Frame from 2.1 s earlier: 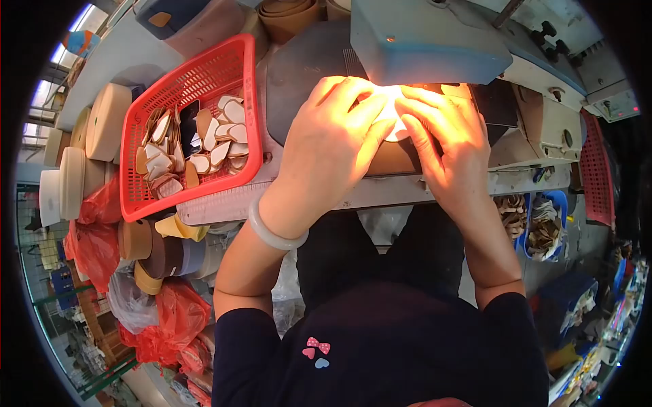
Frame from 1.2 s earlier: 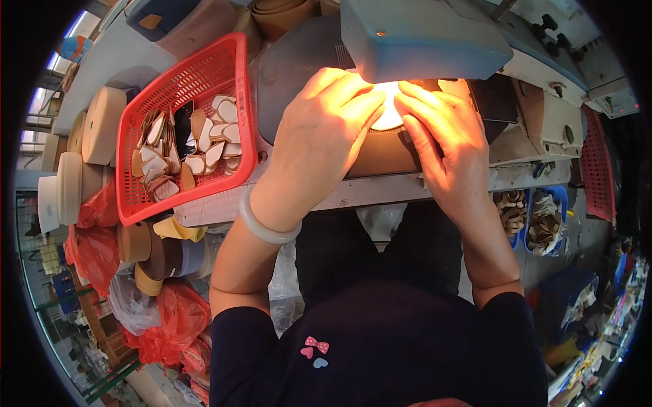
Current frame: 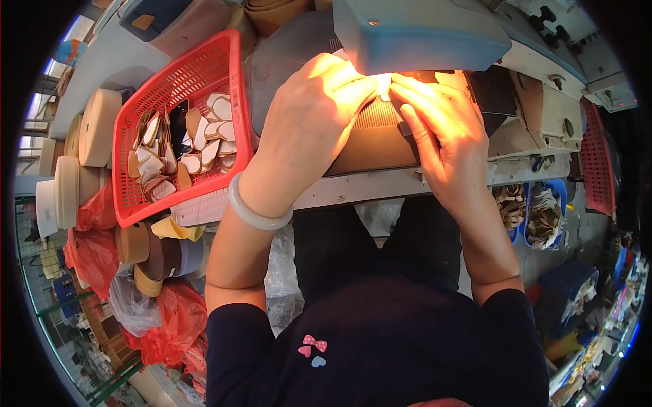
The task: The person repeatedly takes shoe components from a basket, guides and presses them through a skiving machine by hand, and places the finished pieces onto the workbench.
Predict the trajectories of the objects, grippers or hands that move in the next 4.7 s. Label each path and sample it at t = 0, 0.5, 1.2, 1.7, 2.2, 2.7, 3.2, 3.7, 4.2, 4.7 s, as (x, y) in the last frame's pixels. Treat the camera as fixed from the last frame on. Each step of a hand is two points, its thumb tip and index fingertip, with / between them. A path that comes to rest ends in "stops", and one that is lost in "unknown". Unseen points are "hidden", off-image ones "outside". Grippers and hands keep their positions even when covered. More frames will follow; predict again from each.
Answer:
white shoe piece with tan edge: (378, 81) (379, 82) (378, 98) (383, 89) (375, 76) (330, 53) (213, 129) (226, 145) stops
left hand: (359, 97)/(378, 79) (352, 103)/(380, 80) (370, 104)/(380, 87) (374, 99)/(377, 83) (356, 82)/(354, 76) (344, 103)/(337, 74) (210, 147)/(206, 137) (241, 164)/(228, 152) (239, 169)/(226, 153) (372, 128)/(375, 106)

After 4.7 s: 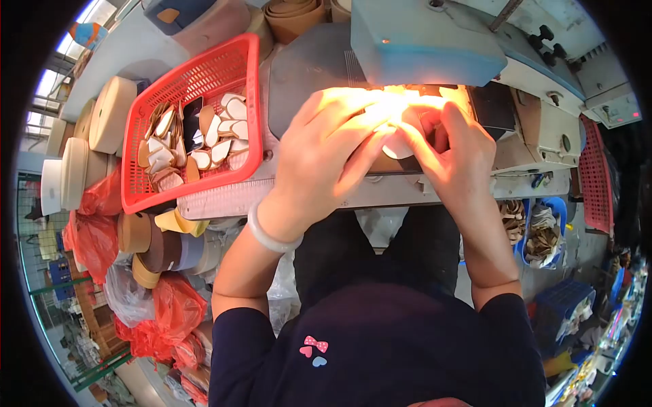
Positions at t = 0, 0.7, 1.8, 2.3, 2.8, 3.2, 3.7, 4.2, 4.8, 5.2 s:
white shoe piece with tan edge: (398, 130) (384, 114) (387, 113) (388, 114) (388, 113) (388, 112) (387, 113) (390, 107) (385, 96) (384, 91)
left hand: (379, 134)/(383, 114) (380, 108)/(384, 90) (386, 110)/(391, 90) (385, 111)/(388, 94) (384, 111)/(388, 94) (384, 112)/(386, 94) (383, 111)/(386, 95) (384, 109)/(389, 92) (374, 106)/(385, 88) (371, 107)/(390, 85)
right hand: (400, 129)/(414, 108) (399, 124)/(403, 108) stops

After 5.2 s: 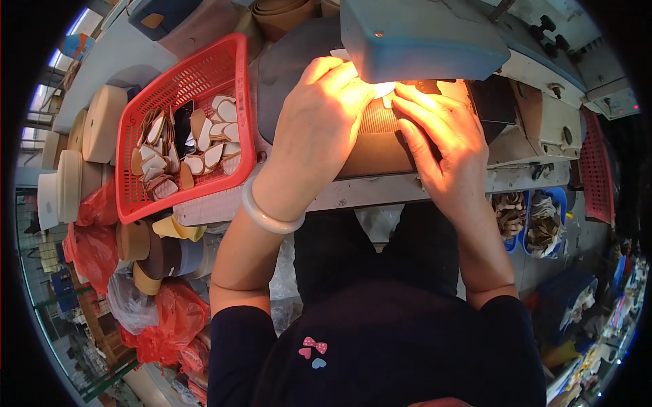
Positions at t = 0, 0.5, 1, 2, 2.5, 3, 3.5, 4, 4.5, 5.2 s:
white shoe piece with tan edge: (378, 88) (382, 91) (383, 90) (389, 98) (355, 67) (327, 47) (275, 148) (228, 147) (228, 154) (228, 154)
left hand: (365, 105)/(384, 81) (370, 102)/(386, 84) (368, 103)/(383, 86) (376, 105)/(383, 90) (359, 87)/(367, 79) (352, 82)/(346, 78) (262, 196)/(254, 172) (231, 170)/(220, 160) (274, 226)/(266, 215) (359, 191)/(337, 157)
right hand: (402, 124)/(400, 101) (400, 123)/(400, 102) (404, 124)/(399, 101) (404, 120)/(400, 99) (407, 120)/(398, 98) (409, 132)/(407, 111) (429, 152)/(418, 124) (373, 220)/(371, 214) (362, 177)/(360, 156) (364, 171)/(357, 152)

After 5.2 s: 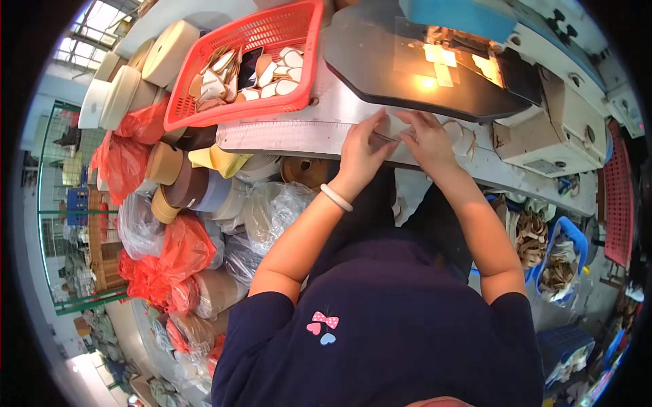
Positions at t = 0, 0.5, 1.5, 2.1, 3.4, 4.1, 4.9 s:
white shoe piece with tan edge: (388, 130) (389, 150) (425, 69) (424, 70) (424, 56) (428, 56) (410, 39)
left hand: (395, 148)/(382, 112) (387, 147)/(376, 116) (422, 57)/(424, 43) (421, 55)/(427, 41) (412, 50)/(428, 39) (418, 55)/(428, 44) (414, 39)/(410, 35)
right hand: (403, 133)/(400, 113) (418, 153)/(422, 146) (432, 72)/(438, 59) (432, 76)/(437, 56) (445, 71)/(440, 54) stops

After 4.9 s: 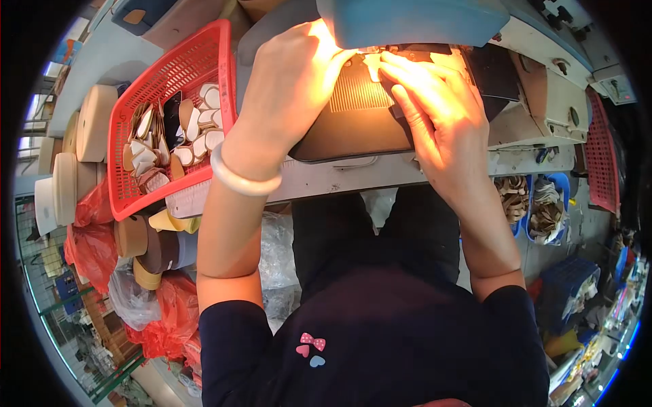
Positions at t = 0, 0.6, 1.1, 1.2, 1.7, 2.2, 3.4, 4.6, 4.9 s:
white shoe piece with tan edge: (341, 43) (286, 116) (216, 141) stops
white shoe piece with tan edge: hidden hidden hidden (363, 154) (363, 160) (370, 87) (371, 77) (366, 61) (366, 80)
left hand: (348, 52)/(342, 47) (266, 168)/(263, 145) (287, 186)/(283, 173) (329, 182)/(325, 163) (355, 201)/(350, 176) (357, 87)/(361, 64) (358, 78)/(362, 63) (340, 79)/(367, 55) (356, 77)/(368, 60)
right hand: (400, 91)/(388, 65) (365, 170)/(361, 156) (354, 148)/(353, 124) (356, 145)/(356, 124) (383, 177)/(394, 175) (386, 92)/(390, 75) (397, 94)/(388, 69) stops

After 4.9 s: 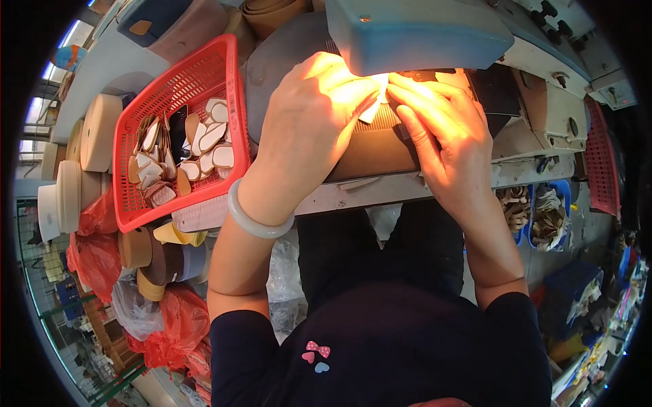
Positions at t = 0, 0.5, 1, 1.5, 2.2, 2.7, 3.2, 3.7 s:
white shoe piece with tan edge: (374, 100) (378, 84) (336, 46) (220, 125) (224, 159) stops
white shoe piece with tan edge: hidden hidden hidden hidden (347, 195) (381, 110) (377, 103) (379, 102)
left hand: (366, 99)/(378, 82) (360, 97)/(371, 83) (348, 76)/(345, 65) (223, 155)/(216, 137) (280, 220)/(264, 200) (376, 113)/(378, 91) (371, 104)/(375, 81) (369, 104)/(376, 83)
right hand: (403, 112)/(395, 90) (405, 111)/(397, 89) (406, 110)/(399, 89) (357, 172)/(356, 152) (373, 204)/(387, 203) (395, 120)/(395, 97) (401, 118)/(394, 94) (407, 116)/(397, 90)

